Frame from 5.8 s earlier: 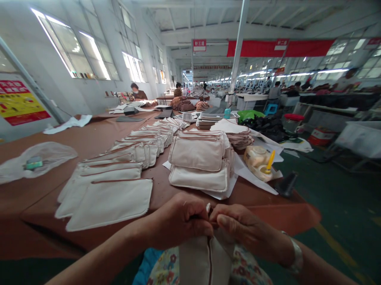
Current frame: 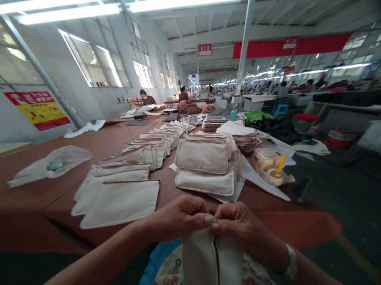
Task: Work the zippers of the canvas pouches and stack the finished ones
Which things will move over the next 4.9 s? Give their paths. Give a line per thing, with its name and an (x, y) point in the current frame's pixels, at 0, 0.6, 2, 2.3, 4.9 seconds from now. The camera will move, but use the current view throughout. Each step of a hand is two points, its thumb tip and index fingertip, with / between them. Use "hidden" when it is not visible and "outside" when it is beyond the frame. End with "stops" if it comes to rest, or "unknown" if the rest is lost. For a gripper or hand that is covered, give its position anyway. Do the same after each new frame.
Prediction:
cream canvas zipper pouch: (213, 258) (211, 263) (216, 269) (213, 267) hidden
left hand: (216, 220)/(205, 230) (215, 236)/(207, 243) (218, 238)/(210, 245) (220, 234)/(211, 243) unknown
right hand: (211, 228)/(215, 235) (215, 229)/(214, 230) (220, 231)/(228, 249) (222, 231)/(225, 246) unknown

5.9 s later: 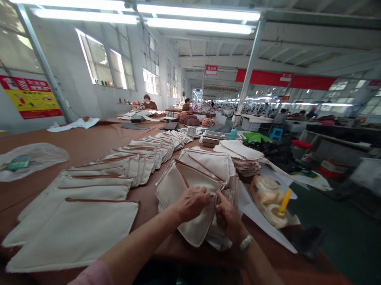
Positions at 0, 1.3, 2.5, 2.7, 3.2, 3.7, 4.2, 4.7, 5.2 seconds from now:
cream canvas zipper pouch: (186, 202) outside outside outside outside outside outside outside outside
left hand: (209, 201)/(206, 203) outside outside outside outside outside outside outside outside
right hand: (217, 208)/(215, 194) (216, 268)/(174, 259) outside outside outside outside outside outside outside

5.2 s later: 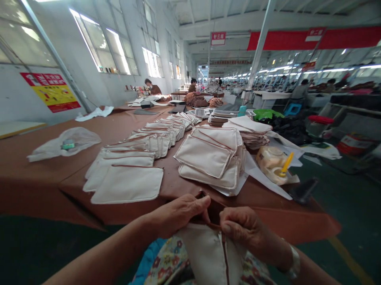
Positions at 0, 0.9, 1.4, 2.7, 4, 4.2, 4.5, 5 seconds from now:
cream canvas zipper pouch: (213, 252) (213, 257) (220, 260) (195, 234) (206, 227) (207, 228) (209, 230) (210, 234)
left hand: (210, 197)/(208, 229) (219, 229)/(202, 238) (222, 238)/(201, 239) (211, 225)/(202, 208) (212, 204)/(209, 208) (212, 205)/(209, 208) (210, 206)/(206, 209) (209, 209)/(206, 214)
right hand: (223, 225)/(228, 239) (218, 225)/(230, 238) (223, 222)/(233, 237) (210, 206)/(209, 215) (212, 199)/(216, 207) (215, 196)/(217, 207) (211, 200)/(216, 208) (213, 204)/(215, 210)

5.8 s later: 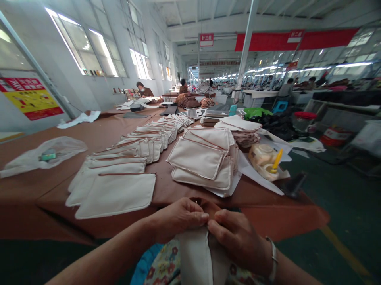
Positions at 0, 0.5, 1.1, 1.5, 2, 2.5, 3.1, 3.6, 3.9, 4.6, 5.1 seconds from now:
cream canvas zipper pouch: (204, 253) (203, 270) (211, 267) (205, 271) (191, 262) (196, 272) (198, 270) (204, 278) hidden (186, 131) (189, 153)
left hand: (212, 217)/(201, 230) (203, 234)/(196, 244) (211, 230)/(207, 240) (201, 205)/(199, 225) (210, 218)/(188, 225) (198, 232)/(194, 236) (206, 212)/(209, 233) (219, 240)/(213, 239) (201, 211)/(201, 216) unknown
right hand: (215, 235)/(205, 228) (217, 246)/(212, 243) (215, 227)/(220, 239) (216, 224)/(220, 237) (215, 227)/(221, 237) (211, 230)/(218, 240) (217, 228)/(223, 238) (220, 230)/(225, 241) (237, 197)/(222, 185) (218, 121)/(217, 124) (221, 150)/(221, 151)

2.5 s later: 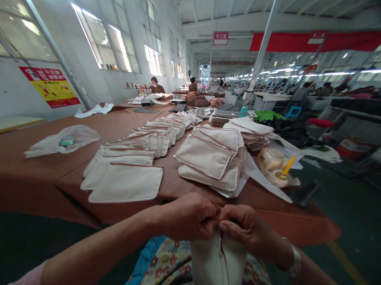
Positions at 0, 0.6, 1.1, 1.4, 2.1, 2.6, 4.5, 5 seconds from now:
cream canvas zipper pouch: (217, 257) (222, 254) (228, 261) (215, 247) (208, 132) (200, 152) (209, 145) (209, 145)
left hand: (206, 226)/(204, 229) (217, 208)/(218, 228) (231, 235)/(223, 234) (212, 206)/(211, 211) unknown
right hand: (220, 226)/(226, 236) (227, 224)/(231, 235) (230, 226)/(233, 238) (249, 197)/(232, 184) (233, 120)/(231, 123) (229, 151)/(230, 151) (205, 157)/(201, 154) unknown

